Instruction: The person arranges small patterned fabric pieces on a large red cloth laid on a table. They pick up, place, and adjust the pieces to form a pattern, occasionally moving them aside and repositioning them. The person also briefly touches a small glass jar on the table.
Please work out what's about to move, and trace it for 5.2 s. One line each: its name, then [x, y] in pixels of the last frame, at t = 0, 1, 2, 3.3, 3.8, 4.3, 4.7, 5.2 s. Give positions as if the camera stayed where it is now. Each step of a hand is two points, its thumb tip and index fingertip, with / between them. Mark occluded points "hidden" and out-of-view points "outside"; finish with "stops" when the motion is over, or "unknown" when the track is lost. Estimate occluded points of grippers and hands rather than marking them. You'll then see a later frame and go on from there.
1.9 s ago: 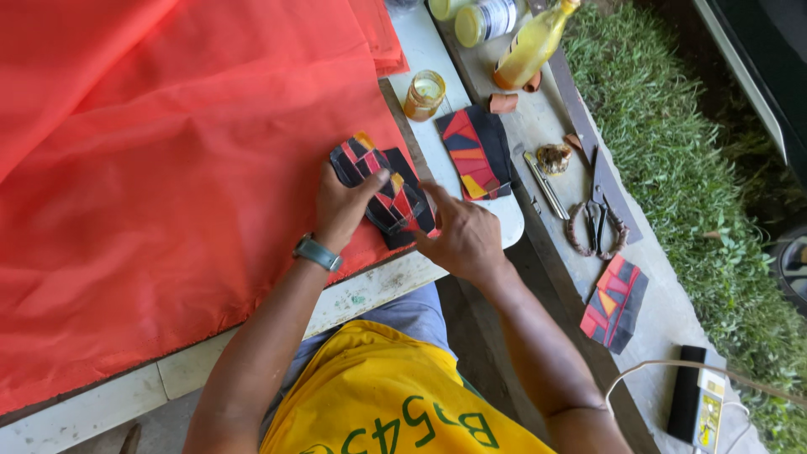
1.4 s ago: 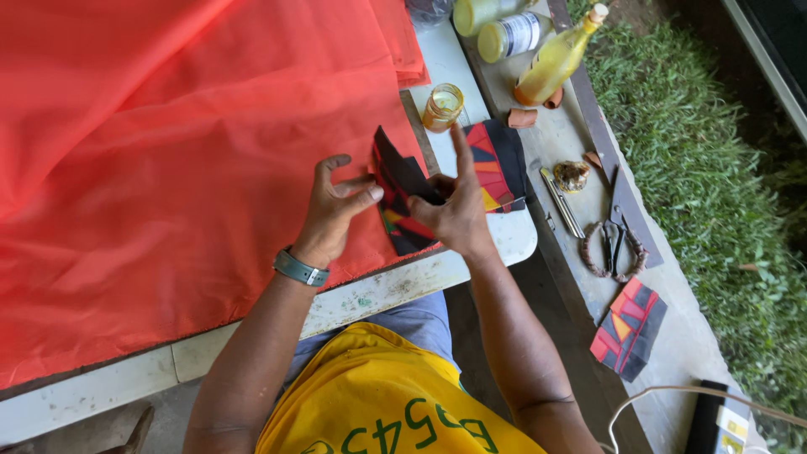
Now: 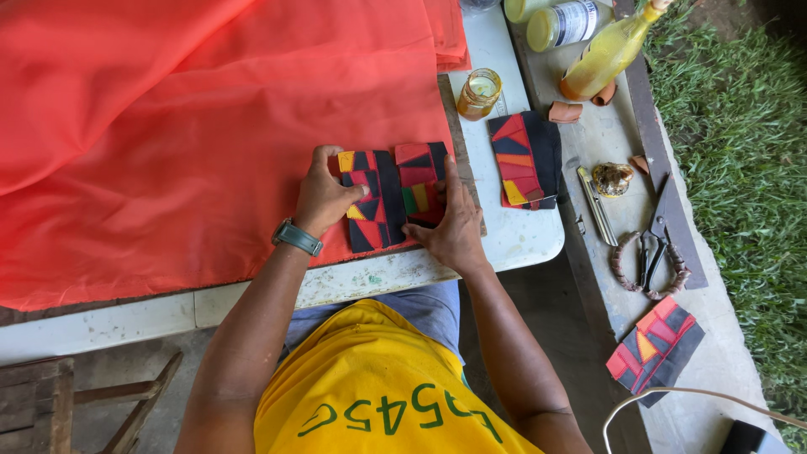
patchwork fabric piece with two yellow patches: [372, 201] [389, 198] stops
left hand: [362, 190]/[338, 154] [363, 157]/[381, 185] [409, 77]/[426, 102] [374, 200]/[390, 214] [363, 127]/[372, 149] [444, 83]/[450, 114] [521, 125]/[510, 145] [526, 197]/[517, 218]
right hand: [404, 232]/[453, 155] [454, 195]/[468, 150] [505, 185]/[531, 145] [451, 208]/[509, 152] [452, 218]/[501, 163] [457, 219]/[505, 167] [535, 208]/[560, 180] [560, 202]/[563, 180]

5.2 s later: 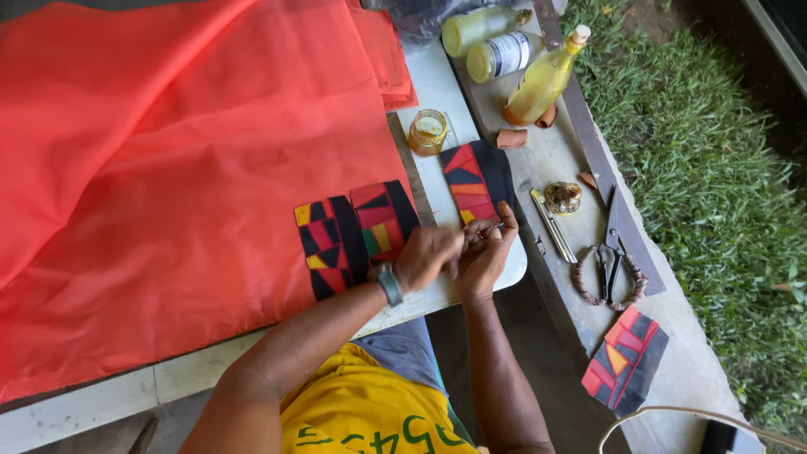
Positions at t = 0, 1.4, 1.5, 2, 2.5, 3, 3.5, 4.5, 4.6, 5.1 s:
patchwork fabric piece with one yellow corner: [478, 183] [478, 183] [478, 183] [478, 183] [478, 183] [488, 193] [421, 237] [382, 226] stops
left hand: [463, 229]/[459, 250] [336, 249]/[345, 265] [356, 251]/[366, 270] [396, 184]/[406, 203] [487, 249]/[488, 207] [493, 213]/[491, 213] [412, 218]/[413, 185] [389, 220]/[408, 191] stops
right hand: [500, 228]/[502, 206] [417, 248]/[448, 197] [419, 248]/[449, 197] [502, 215]/[535, 172] [484, 154]/[445, 139] [495, 151]/[451, 138] [575, 194]/[599, 104] [424, 287]/[410, 227] [416, 300]/[401, 240] [384, 324]/[366, 262]

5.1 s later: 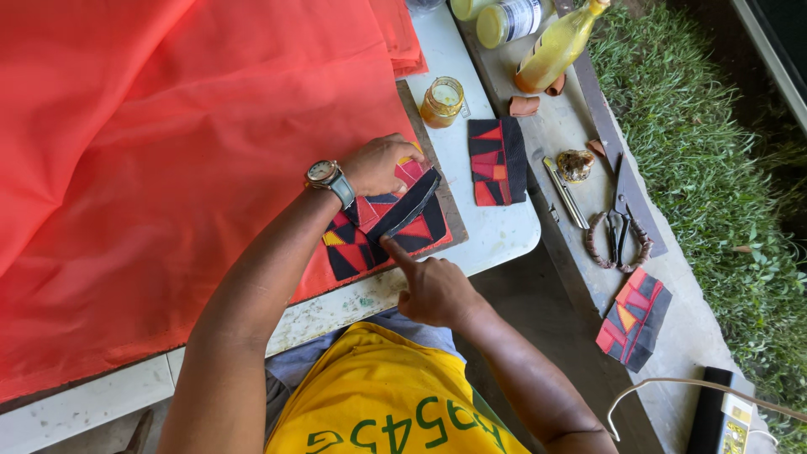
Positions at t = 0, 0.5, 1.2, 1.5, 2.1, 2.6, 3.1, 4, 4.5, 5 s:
patchwork fabric piece with one yellow corner: [397, 198] [404, 200] [401, 176] [395, 180] [376, 179] [382, 178] [390, 192] [392, 195] [391, 198] [393, 204]
left hand: [402, 193]/[421, 163] [406, 193]/[425, 162] [394, 175]/[378, 131] [387, 219]/[401, 188] [390, 212]/[399, 187] [394, 208]/[398, 186] [397, 195]/[405, 171] [387, 202]/[399, 171] [399, 192]/[389, 146] [403, 185]/[392, 145]
right hand: [410, 296]/[388, 235] [454, 227]/[447, 170] [465, 127]/[464, 105] [455, 111]/[449, 96] [439, 241]/[429, 171] [439, 233]/[431, 196] [477, 108]/[438, 97] [455, 239]/[434, 169] [436, 280]/[400, 222] [437, 190]/[440, 166]

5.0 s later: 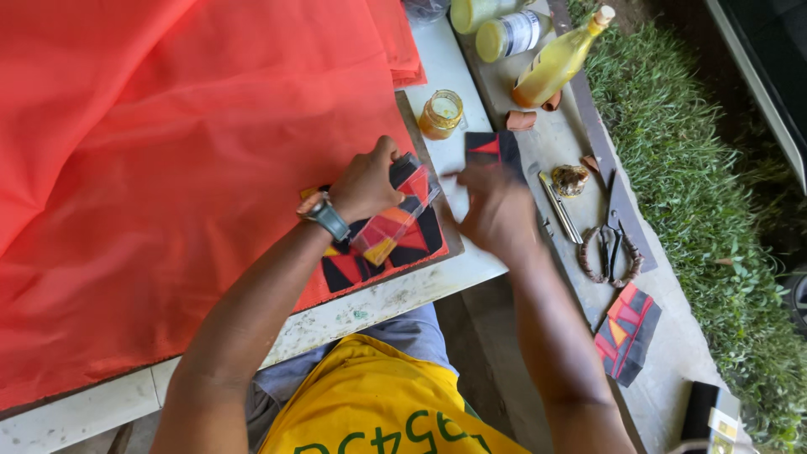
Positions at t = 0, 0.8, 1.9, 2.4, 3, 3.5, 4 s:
patchwork fabric piece with one yellow corner: [395, 212] [390, 163] [387, 171] [385, 170] [381, 176] stops
left hand: [406, 193]/[396, 153] [375, 170]/[342, 145] [373, 176]/[346, 148] [368, 179]/[341, 146] stops
right hand: [442, 200]/[446, 177] [461, 241]/[448, 163] [483, 122]/[446, 100] [512, 140]/[474, 120] [420, 181]/[398, 175] [452, 238]/[433, 183] [437, 269]/[413, 220]

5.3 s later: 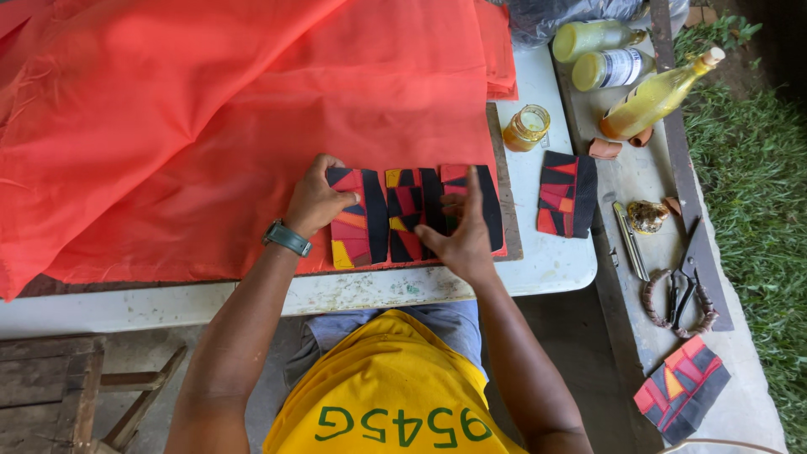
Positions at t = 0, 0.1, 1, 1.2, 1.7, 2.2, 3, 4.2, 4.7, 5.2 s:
left hand: [355, 196]/[338, 168] [354, 197]/[338, 168] [399, 211]/[408, 225] [394, 174]/[406, 191] [378, 122]/[393, 141] [330, 112]/[342, 125] [391, 225]/[396, 235] [319, 114]/[335, 128] [312, 181]/[323, 195] [397, 228]/[398, 242]
right hand: [419, 231]/[479, 167] [396, 238]/[450, 168] [440, 230]/[457, 175] [449, 345]/[417, 284] [397, 329]/[343, 254] [383, 271]/[401, 198] [452, 196]/[476, 170] [404, 249]/[446, 176] [432, 209]/[471, 170] [459, 197]/[484, 171]

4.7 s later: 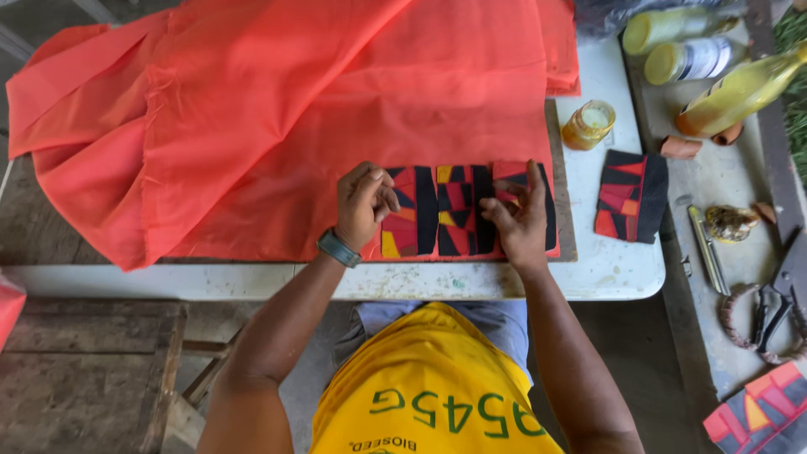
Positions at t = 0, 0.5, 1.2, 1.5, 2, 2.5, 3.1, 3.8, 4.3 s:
red and black patchwork fabric piece with small orange patch: [632, 197] [632, 197] [632, 197] [632, 197] [632, 197] [682, 193] [592, 165] [519, 158] [520, 180]
left hand: [378, 176]/[387, 189] [456, 221]/[456, 236] [495, 151]/[491, 168] [424, 104]/[431, 115] [420, 179]/[423, 192] [494, 210]/[495, 228] [587, 167]/[581, 130] [490, 163]/[492, 150] [509, 186]/[530, 162]
right hand: [492, 204]/[536, 165] [522, 193]/[551, 167] [540, 197]/[566, 170] [531, 198]/[558, 167] [593, 208]/[639, 170] [647, 231]/[705, 176] [660, 149]/[736, 56] [666, 140]/[620, 118] [674, 197]/[660, 108]

